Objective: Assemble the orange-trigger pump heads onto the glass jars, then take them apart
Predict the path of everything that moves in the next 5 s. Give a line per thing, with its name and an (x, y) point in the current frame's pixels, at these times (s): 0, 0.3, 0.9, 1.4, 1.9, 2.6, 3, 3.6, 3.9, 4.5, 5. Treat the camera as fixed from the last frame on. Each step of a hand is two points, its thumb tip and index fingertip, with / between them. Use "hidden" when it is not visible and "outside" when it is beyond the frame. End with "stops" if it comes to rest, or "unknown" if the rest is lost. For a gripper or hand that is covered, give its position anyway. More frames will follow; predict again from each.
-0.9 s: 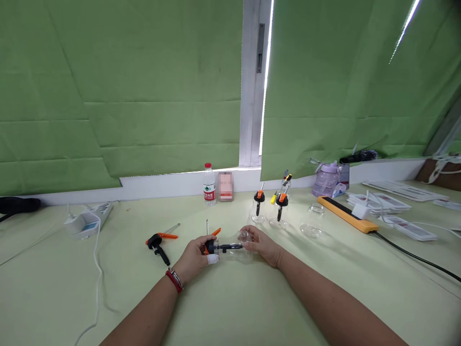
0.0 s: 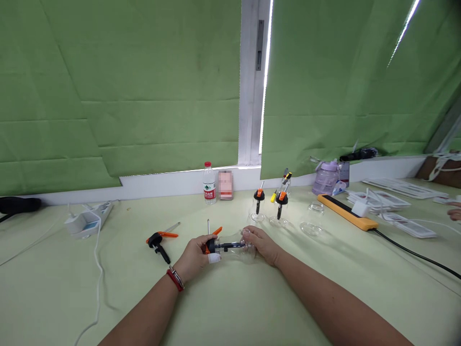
right hand: (244, 232)/(243, 237) (248, 225)/(241, 232) (248, 227)/(243, 243) (249, 224)/(244, 243) (248, 227)/(238, 232) (248, 230)/(238, 231) (247, 229)/(240, 246) (247, 229)/(241, 246) (246, 241)/(238, 226) (247, 229)/(239, 238) (247, 227)/(240, 244)

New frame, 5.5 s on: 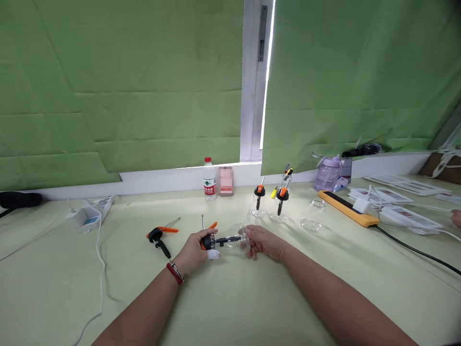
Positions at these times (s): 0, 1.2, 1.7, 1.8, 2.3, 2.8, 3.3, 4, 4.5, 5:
right hand: (246, 231)/(240, 234) (246, 232)/(238, 226) (247, 223)/(242, 244) (247, 224)/(240, 241) (245, 228)/(239, 237) (246, 238)/(238, 225) (246, 226)/(241, 241) (245, 228)/(238, 234) (245, 236)/(238, 224) (246, 228)/(238, 236)

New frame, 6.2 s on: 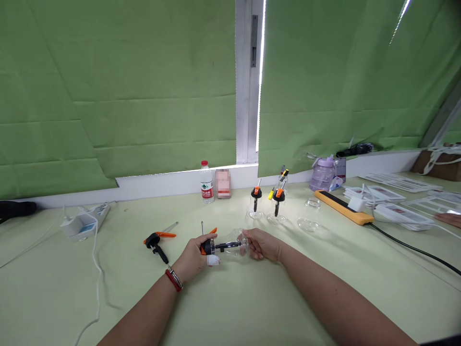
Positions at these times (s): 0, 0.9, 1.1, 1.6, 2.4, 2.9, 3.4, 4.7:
black pump head with orange trigger: (207, 247) (209, 246) (214, 237) (255, 212) (266, 202) stops
clear glass jar: (234, 245) (234, 246) (236, 243) (255, 231) (263, 221) (265, 216) stops
black pump head with orange trigger: (153, 241) (153, 241) (153, 241) (162, 235) (186, 241) (190, 242) (192, 242) (194, 235)
clear glass jar: (310, 215) (310, 215) (310, 215) (310, 215) (310, 215) (310, 215) (309, 210) (249, 229)
left hand: (220, 261)/(219, 237) (222, 258)/(218, 231) (220, 250)/(211, 220) (168, 230)/(163, 226) (187, 237)/(184, 232) (190, 231)/(189, 241) (194, 233)/(195, 231) (202, 242)/(200, 229)
right hand: (243, 229)/(240, 243) (241, 239)/(232, 225) (239, 258)/(232, 228) (251, 239)/(258, 226) (260, 223)/(269, 222) (275, 206)/(278, 207) (294, 213)/(318, 211) (255, 244)/(248, 219)

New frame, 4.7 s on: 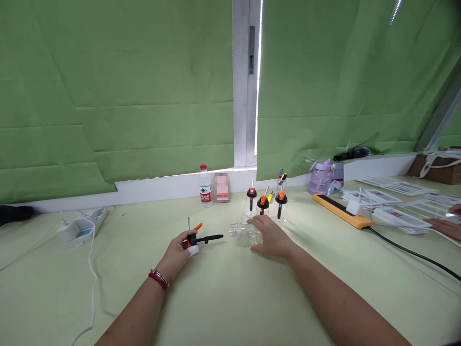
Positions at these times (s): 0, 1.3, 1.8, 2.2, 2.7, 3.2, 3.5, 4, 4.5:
black pump head with orange trigger: (192, 239) (204, 242) (209, 246) (209, 246) (210, 248) (210, 253) (211, 253) (213, 256) (205, 251)
clear glass jar: (248, 234) (241, 246) (236, 250) (236, 250) (236, 250) (236, 254) (237, 254) (242, 260) (233, 252)
left hand: (200, 246)/(198, 233) (212, 253)/(211, 236) (216, 258)/(217, 238) (216, 258)/(217, 239) (218, 259)/(218, 240) (222, 263)/(222, 245) (223, 264)/(222, 245) (227, 271)/(226, 248) (219, 262)/(218, 245)
right hand: (254, 248)/(247, 223) (246, 268)/(237, 234) (240, 273)/(232, 237) (240, 274)/(232, 237) (240, 273)/(232, 239) (240, 276)/(230, 241) (241, 275)/(231, 242) (241, 269)/(235, 249) (243, 264)/(234, 232)

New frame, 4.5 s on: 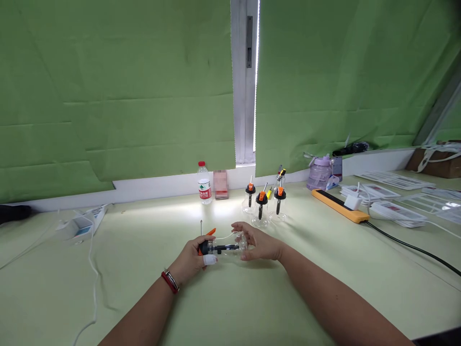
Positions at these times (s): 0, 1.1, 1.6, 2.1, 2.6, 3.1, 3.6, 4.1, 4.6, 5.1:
right hand: (242, 259)/(233, 228) (240, 248)/(234, 232) (242, 231)/(241, 252) unknown

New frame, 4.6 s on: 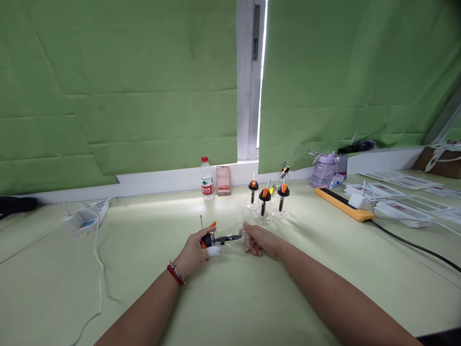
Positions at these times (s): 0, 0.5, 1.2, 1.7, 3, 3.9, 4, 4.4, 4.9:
black pump head with orange trigger: (207, 240) (207, 240) (206, 239) (207, 241) (208, 241) (208, 241) (208, 241) (204, 235) (186, 225)
clear glass jar: (234, 237) (234, 237) (233, 238) (234, 238) (235, 238) (235, 238) (235, 238) (231, 235) (208, 214)
left hand: (222, 249)/(217, 229) (222, 249)/(217, 229) (221, 248)/(217, 230) (221, 251)/(218, 231) (220, 252)/(218, 231) (221, 252)/(219, 232) (221, 252)/(219, 232) (216, 242)/(213, 229) (201, 226)/(192, 218)
right hand: (245, 223)/(239, 240) (243, 224)/(237, 232) (243, 227)/(237, 232) (245, 225)/(238, 234) (244, 225)/(240, 242) (243, 227)/(237, 229) (243, 227)/(237, 229) (243, 223)/(234, 230) outside/(188, 324)

